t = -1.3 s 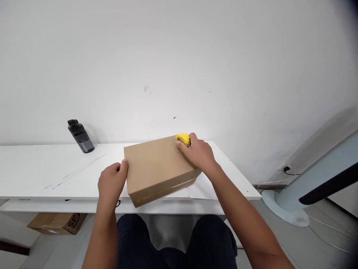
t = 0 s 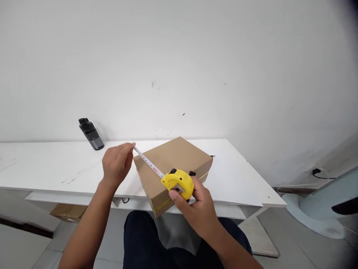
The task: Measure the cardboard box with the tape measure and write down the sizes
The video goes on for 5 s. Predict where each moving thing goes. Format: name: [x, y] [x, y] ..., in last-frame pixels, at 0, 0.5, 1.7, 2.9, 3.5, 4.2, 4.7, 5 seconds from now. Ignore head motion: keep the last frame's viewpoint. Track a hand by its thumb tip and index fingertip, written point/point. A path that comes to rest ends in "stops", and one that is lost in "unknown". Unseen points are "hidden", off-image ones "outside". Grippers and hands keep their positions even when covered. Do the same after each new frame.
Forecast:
cardboard box with yellow tape: [171, 168] [171, 168] [171, 168] [169, 164] [141, 157] [137, 142] stops
yellow tape measure: [179, 184] [173, 208] [170, 216] [187, 206] [181, 174] [159, 171] stops
white sheet of paper: [222, 169] [222, 169] [222, 169] [222, 169] [222, 169] [222, 169] [216, 169] [214, 176]
left hand: [131, 152]/[134, 147] [133, 157]/[135, 155] [138, 158]/[138, 161] [164, 187]/[168, 174] [139, 171]/[137, 159] [146, 148]/[142, 143] [193, 173]/[190, 157] [202, 181]/[191, 157]
right hand: [170, 192]/[176, 190] [166, 217]/[174, 196] [158, 221]/[164, 199] [181, 211]/[190, 195] [184, 170]/[184, 168] [162, 167]/[165, 165] [214, 157]/[206, 150] [209, 157]/[207, 159]

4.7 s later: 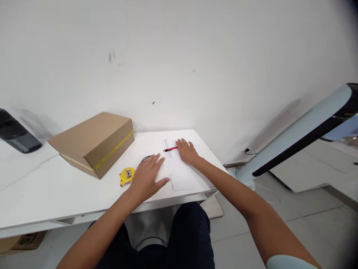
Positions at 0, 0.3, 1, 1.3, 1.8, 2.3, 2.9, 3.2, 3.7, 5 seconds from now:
red and black pen: [172, 149] [173, 154] [178, 161] [176, 162] [179, 167] [178, 167] [180, 168] stops
white sheet of paper: [185, 164] [184, 173] [182, 179] stops
left hand: [163, 174]/[159, 156] [172, 180]/[161, 154] [168, 185]/[161, 159] stops
right hand: [183, 151]/[175, 145] [178, 153]/[177, 154] [167, 160]/[166, 168] [163, 167]/[161, 168] [165, 171]/[167, 177] [164, 172]/[167, 178] [165, 172]/[167, 177] [166, 172]/[168, 176] [166, 171]/[169, 176] [166, 169]/[167, 172]

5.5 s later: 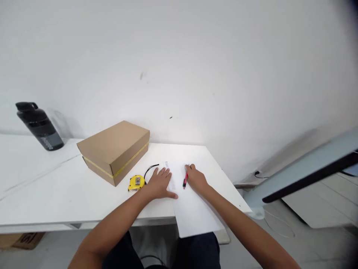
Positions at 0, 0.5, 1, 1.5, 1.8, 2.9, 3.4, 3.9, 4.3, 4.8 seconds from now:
cardboard box with yellow tape: [115, 151] [115, 151] [115, 151] [115, 151] [115, 151] [137, 174] [140, 180] stops
yellow tape measure: [136, 183] [137, 184] [187, 222] [193, 231] [182, 214] [164, 165] [173, 188] [176, 191] [189, 166] [181, 177]
left hand: [178, 199]/[173, 175] [140, 191]/[136, 179] [192, 245]/[182, 212] [137, 213]/[140, 210] [80, 142]/[85, 140] [113, 186]/[112, 176] [178, 229]/[174, 192] [131, 205]/[134, 207] [100, 190]/[105, 182] [102, 206]/[111, 191]
right hand: [189, 175]/[184, 168] [188, 188]/[187, 175] [190, 225]/[179, 208] [200, 240]/[191, 213] [185, 228]/[184, 203] [172, 154]/[165, 155] [186, 190]/[174, 169] [187, 205]/[179, 182] [198, 166]/[193, 163] [188, 179]/[185, 167]

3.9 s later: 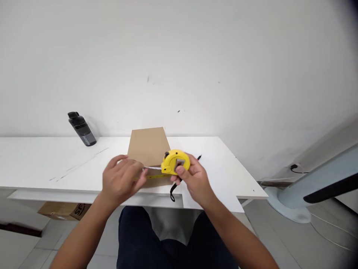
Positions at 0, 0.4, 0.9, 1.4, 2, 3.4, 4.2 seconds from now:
cardboard box with yellow tape: [149, 154] [149, 154] [149, 154] [149, 154] [150, 155] [150, 161] [150, 161]
yellow tape measure: [176, 162] [190, 147] [184, 156] [184, 155] [185, 174] [140, 162] [193, 139]
left hand: [141, 167]/[142, 166] [122, 163]/[125, 159] [124, 174]/[129, 163] [125, 172]/[128, 168] [174, 188]/[167, 170] [129, 176]/[128, 168] [111, 174]/[115, 169]
right hand: [177, 164]/[176, 154] [195, 144]/[194, 144] [187, 155]/[187, 148] [188, 156]/[188, 149] [188, 176]/[186, 168] [139, 162]/[140, 157] [203, 132]/[197, 140]

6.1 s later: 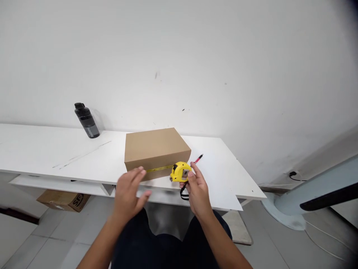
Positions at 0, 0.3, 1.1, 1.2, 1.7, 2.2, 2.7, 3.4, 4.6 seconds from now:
cardboard box with yellow tape: [156, 153] [158, 155] [145, 147] [146, 146] [154, 141] [155, 129] stops
yellow tape measure: [181, 172] [180, 169] [183, 175] [186, 171] [191, 136] [177, 129] [171, 127] [189, 118] [167, 167]
left hand: [147, 188]/[143, 171] [126, 180]/[129, 162] [174, 136]/[166, 131] [180, 142]/[169, 129] [150, 134]/[155, 123] [136, 132]/[141, 133] [146, 132]/[148, 130] [127, 134]/[135, 126] [154, 182]/[157, 170]
right hand: [190, 169]/[189, 162] [183, 162]/[183, 158] [188, 167]/[188, 177] [192, 164]/[191, 174] [194, 138]/[187, 135] [179, 130]/[180, 115] [172, 130]/[173, 112] [192, 119]/[193, 110] [169, 172]/[163, 170]

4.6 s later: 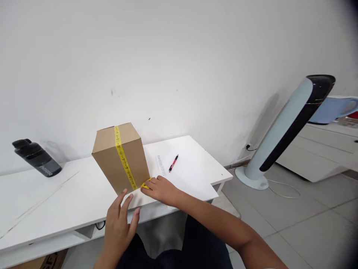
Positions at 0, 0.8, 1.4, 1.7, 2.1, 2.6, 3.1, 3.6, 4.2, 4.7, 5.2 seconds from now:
red and black pen: [173, 163] [174, 165] [173, 167] [172, 168] [172, 168] [172, 168] [174, 168] [174, 168] [174, 167] [174, 167] [162, 171]
left hand: [135, 207]/[133, 194] [147, 195]/[142, 183] [148, 196]/[143, 184] [148, 195]/[143, 183] [147, 194]/[143, 185] [147, 194]/[143, 185] [147, 195]/[144, 186] [147, 195]/[143, 185] [147, 196]/[144, 186] [147, 196]/[143, 185] [143, 197]/[140, 189]
right hand: [149, 190]/[143, 189] [184, 157]/[178, 157] unknown

